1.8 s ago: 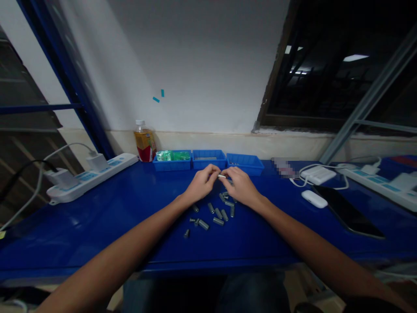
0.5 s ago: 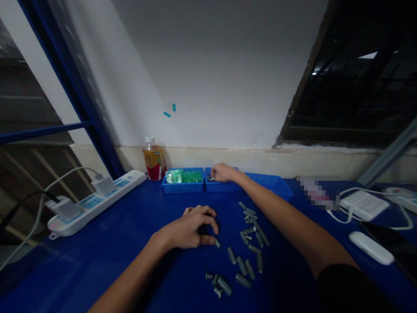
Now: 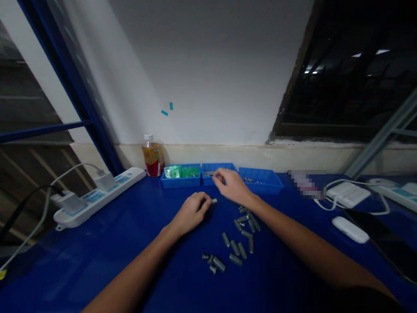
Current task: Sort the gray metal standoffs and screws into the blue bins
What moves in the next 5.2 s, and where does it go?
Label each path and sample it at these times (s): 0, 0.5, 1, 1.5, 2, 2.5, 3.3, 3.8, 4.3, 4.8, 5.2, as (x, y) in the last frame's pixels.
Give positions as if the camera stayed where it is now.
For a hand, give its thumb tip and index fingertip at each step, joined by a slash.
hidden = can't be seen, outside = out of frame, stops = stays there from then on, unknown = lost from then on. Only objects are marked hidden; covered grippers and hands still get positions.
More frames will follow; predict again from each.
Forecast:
gray metal standoff: (214, 201) (231, 203) (231, 207) (229, 207) (228, 205) (229, 204) hidden hidden hidden hidden hidden
gray metal standoff: (226, 239) (226, 239) (226, 239) (226, 239) (226, 239) (226, 239) (220, 220) (216, 202) (224, 207) (224, 205) (225, 202)
left hand: (213, 202)/(212, 208) (229, 204)/(230, 199) (228, 206)/(226, 210) (229, 211)/(229, 203) (229, 211)/(227, 203) (226, 205)/(225, 205) (220, 222)/(222, 220) (216, 201)/(215, 198) (225, 210)/(225, 205) (223, 206)/(223, 203) (222, 205)/(225, 201)
right hand: (215, 181)/(214, 181) (235, 202)/(233, 204) (234, 213)/(230, 208) (234, 206)/(233, 209) (233, 208)/(230, 208) (231, 205)/(227, 201) (217, 176)/(214, 174) (220, 198)/(217, 194) (227, 208)/(225, 209) (227, 208)/(226, 206) (226, 208)/(226, 203)

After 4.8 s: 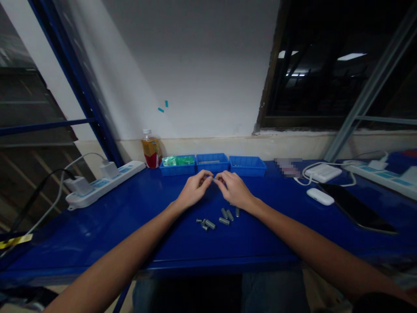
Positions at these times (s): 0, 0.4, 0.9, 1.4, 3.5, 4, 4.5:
right hand: (216, 182)/(216, 182) (215, 182)/(216, 178) (217, 183)/(216, 181) (217, 182)/(216, 180) (222, 178)/(221, 177) stops

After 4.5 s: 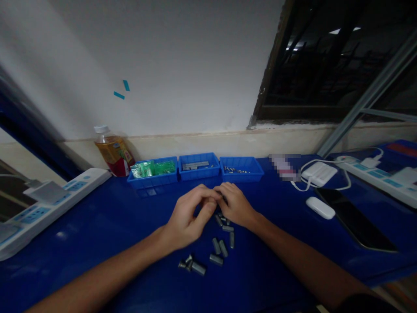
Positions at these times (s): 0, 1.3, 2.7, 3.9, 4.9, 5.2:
gray metal standoff: hidden (206, 193) (209, 166) (195, 160) hidden hidden
left hand: (212, 205)/(215, 199) (207, 195)/(210, 191) (207, 201)/(205, 204) (192, 214)/(194, 216) (213, 231)/(219, 220) (209, 218)/(211, 218)
right hand: (215, 195)/(212, 194) (213, 192)/(210, 195) (210, 168)/(210, 167) (197, 161)/(193, 162) (234, 165)/(238, 162) (220, 201)/(220, 200)

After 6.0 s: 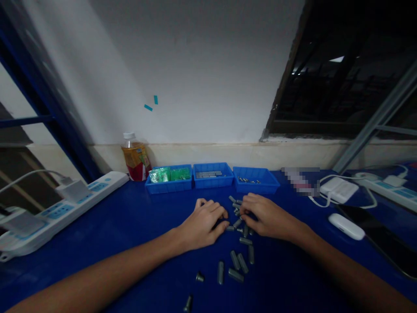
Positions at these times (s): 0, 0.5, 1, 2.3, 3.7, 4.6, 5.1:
left hand: (228, 223)/(227, 221) (223, 214)/(224, 213) (224, 216)/(224, 208) (232, 213)/(242, 209) (230, 211)/(229, 212) (211, 214)/(211, 215) (220, 218)/(220, 206)
right hand: (244, 215)/(245, 218) (228, 214)/(225, 213) (229, 210)/(227, 215) (246, 190)/(245, 187) (247, 208)/(244, 208) (240, 204)/(238, 203) (226, 212)/(223, 212)

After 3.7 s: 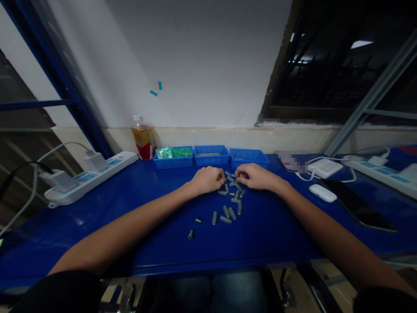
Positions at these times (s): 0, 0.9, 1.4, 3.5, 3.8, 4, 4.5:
left hand: (224, 181)/(223, 182) (208, 182)/(208, 184) (215, 183)/(215, 175) unknown
right hand: (238, 179)/(236, 179) (232, 175)/(231, 174) (219, 178)/(218, 179) unknown

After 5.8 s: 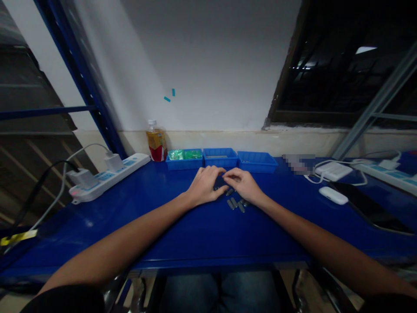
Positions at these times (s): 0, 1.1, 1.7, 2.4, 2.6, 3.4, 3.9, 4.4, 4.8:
gray metal standoff: hidden hidden hidden hidden (224, 190) (224, 190) (224, 190) (221, 176) (233, 157)
left hand: (228, 187)/(225, 175) (224, 180)/(220, 183) (216, 193)/(216, 188) (219, 172)/(221, 177) (221, 175)/(222, 178) (221, 174)/(216, 180) (224, 190)/(222, 189) (219, 175)/(216, 183) (230, 187)/(224, 186)
right hand: (225, 179)/(223, 179) (228, 180)/(220, 178) (252, 153)/(252, 153) (222, 175)/(220, 173) (228, 169)/(225, 169) (221, 178)/(219, 178) (252, 158)/(254, 160) (223, 180)/(221, 179) (231, 158)/(234, 159)

